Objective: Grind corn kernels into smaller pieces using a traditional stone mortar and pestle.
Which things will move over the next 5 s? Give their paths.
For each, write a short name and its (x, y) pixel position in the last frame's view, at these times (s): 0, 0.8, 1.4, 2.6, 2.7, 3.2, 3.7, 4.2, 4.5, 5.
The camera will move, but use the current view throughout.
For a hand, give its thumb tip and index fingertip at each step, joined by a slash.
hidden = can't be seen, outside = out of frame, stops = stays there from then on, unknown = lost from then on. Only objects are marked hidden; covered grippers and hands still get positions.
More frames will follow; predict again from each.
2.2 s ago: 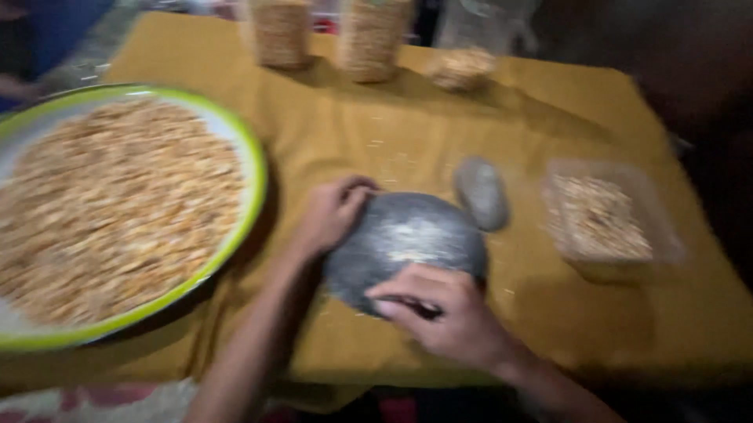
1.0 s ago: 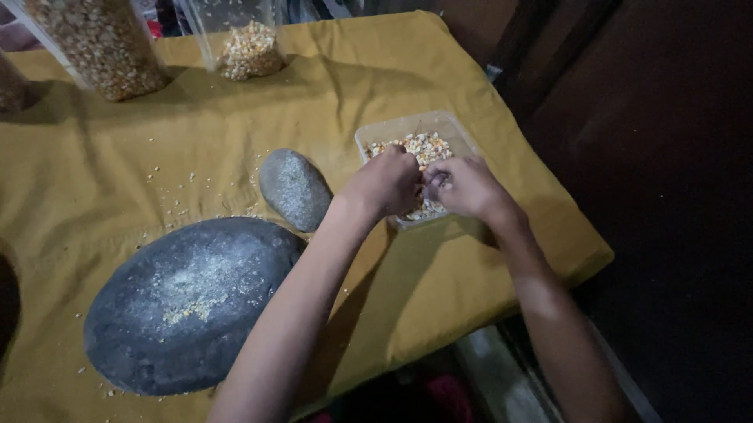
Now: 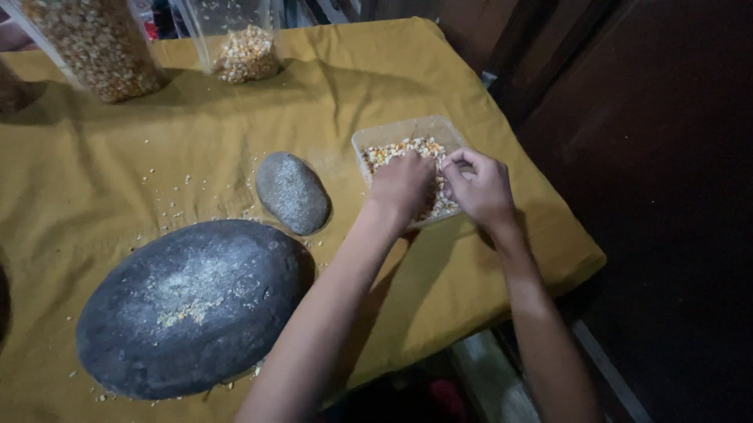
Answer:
small grey oval pestle stone: (292, 193) (292, 193) (292, 193) (292, 193) (292, 193) (292, 193) (292, 193) (305, 181) (297, 191) (176, 280)
yellow corn kernel: hidden hidden hidden (249, 261) (249, 260) (209, 274) (141, 298) stops
left hand: (424, 189)/(424, 182) (394, 169)/(391, 171) (245, 283)/(233, 266) (234, 277)/(232, 269) (227, 272)/(228, 266) (231, 276)/(235, 264) (207, 234)/(216, 220) (201, 216)/(215, 202) (203, 219)/(217, 208) (203, 219)/(223, 209)
right hand: (446, 169)/(440, 174) (457, 160)/(453, 151) (225, 236)/(215, 234) (251, 254)/(247, 254) (252, 247)/(246, 248) (251, 262)/(241, 258) (312, 150)/(335, 131) (307, 181)/(318, 136) (319, 162)/(289, 140) (195, 324)/(147, 288)

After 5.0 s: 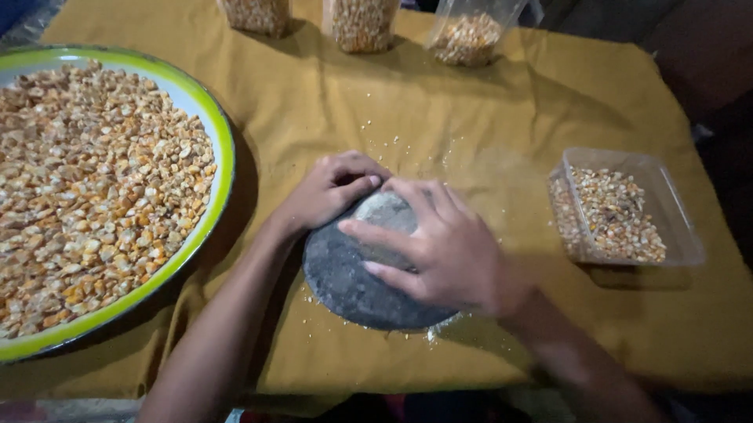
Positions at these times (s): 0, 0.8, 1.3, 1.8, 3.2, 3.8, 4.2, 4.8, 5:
small grey oval pestle stone: (389, 229) (400, 232) (401, 229) (441, 197) (497, 176) (491, 178) stops
yellow corn kernel: (426, 240) (426, 240) (426, 240) (426, 240) (426, 240) (426, 240) (445, 250) hidden hidden
left hand: (377, 181)/(390, 178) (372, 181)/(393, 180) (373, 183)/(394, 181) (370, 183)/(396, 183) (377, 185)/(396, 180) (399, 238)/(401, 227) (398, 241)/(399, 232) (394, 221)/(391, 217) (360, 211)/(358, 201)
right hand: (365, 270)/(342, 225) (377, 268)/(362, 225) (382, 269)/(363, 223) (424, 220)/(419, 151) (525, 138)/(510, 143) (450, 221)/(440, 215) (434, 254)/(421, 243) (434, 238)/(427, 229) (388, 244)/(381, 230)

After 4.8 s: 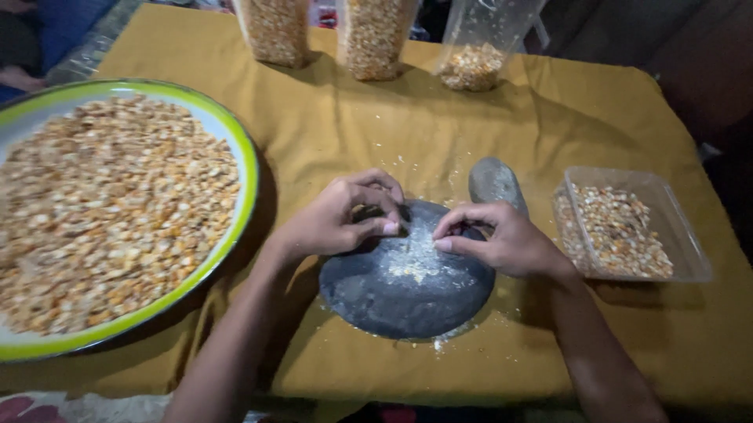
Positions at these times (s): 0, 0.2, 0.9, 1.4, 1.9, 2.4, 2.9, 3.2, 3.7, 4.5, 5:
left hand: (400, 232)/(397, 227) (368, 222)/(366, 213) (174, 239)/(180, 230) (366, 189)/(370, 187) (362, 187)/(368, 184) (361, 190)/(364, 189) (345, 197)/(353, 185) (515, 245)/(526, 231) (556, 241)/(555, 240) (577, 254)/(579, 254) (572, 259)/(573, 260)
right hand: (439, 249)/(433, 240) (395, 253)/(388, 240) (211, 239)/(208, 234) (410, 243)/(402, 227) (350, 238)/(348, 236) (174, 254)/(165, 253) (596, 242)/(597, 218) (594, 297)/(579, 281) (582, 282)/(577, 261) (603, 270)/(592, 240) (576, 266)/(580, 250)

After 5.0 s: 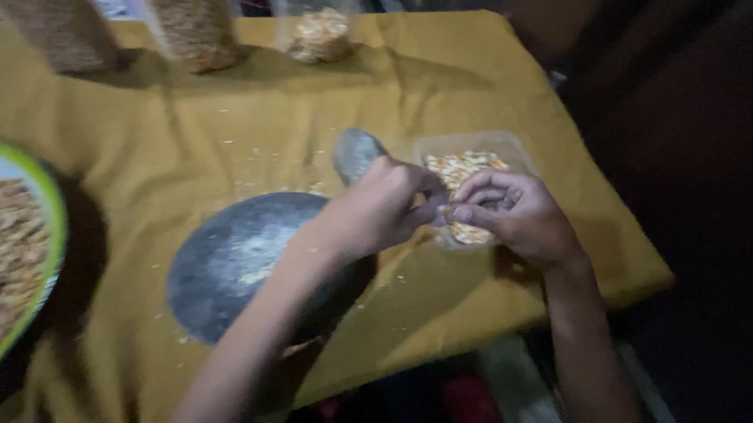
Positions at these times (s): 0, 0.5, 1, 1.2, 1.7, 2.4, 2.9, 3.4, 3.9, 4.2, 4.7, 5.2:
small grey oval pestle stone: (360, 157) (360, 157) (360, 157) (360, 157) (360, 157) (364, 156) (379, 165) (354, 172) (253, 241) (287, 184) (316, 215) (306, 213)
yellow corn kernel: hidden hidden (262, 237) (264, 241) (268, 251) stops
left hand: (435, 213)/(435, 213) (281, 260)/(275, 237) (275, 250)/(279, 238) (280, 247)/(281, 240) (272, 238)/(281, 222) (254, 190)/(267, 181) (255, 182)/(269, 177) (260, 184)/(274, 180) (260, 191)/(277, 187) (261, 188)/(280, 186) (268, 186)/(286, 184) (270, 189)/(287, 185)
right hand: (453, 216)/(455, 199) (292, 250)/(292, 237) (293, 234)/(290, 228) (296, 239)/(295, 234) (301, 223)/(296, 218) (352, 138)/(345, 135) (352, 167)/(377, 129) (345, 189)/(332, 147) (250, 286)/(207, 247) (268, 202)/(249, 141) (291, 234)/(282, 183) (285, 236)/(270, 185)

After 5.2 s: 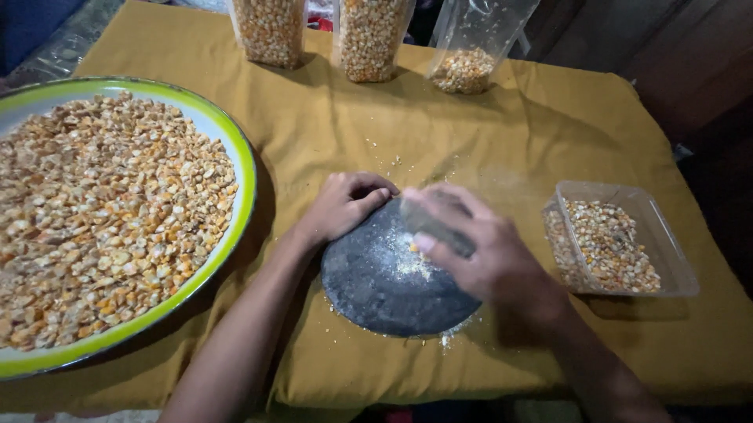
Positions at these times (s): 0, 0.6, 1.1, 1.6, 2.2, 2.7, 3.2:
small grey oval pestle stone: (438, 223) (479, 188) (493, 195) stops
orange corn kernel: (414, 247) (414, 247) (412, 247) (413, 242) (403, 236) hidden hidden
left hand: (386, 193)/(397, 194) (389, 190)/(399, 187) (408, 246)/(413, 236) (406, 251)/(407, 249) (402, 241)/(396, 237) (216, 230)/(217, 223) (138, 223)/(132, 217)
right hand: (418, 240)/(404, 190) (489, 158)/(474, 131) (499, 162)/(509, 160) (425, 248)/(419, 241) (418, 261)/(414, 251) (294, 237)/(288, 220) (186, 223)/(186, 215)

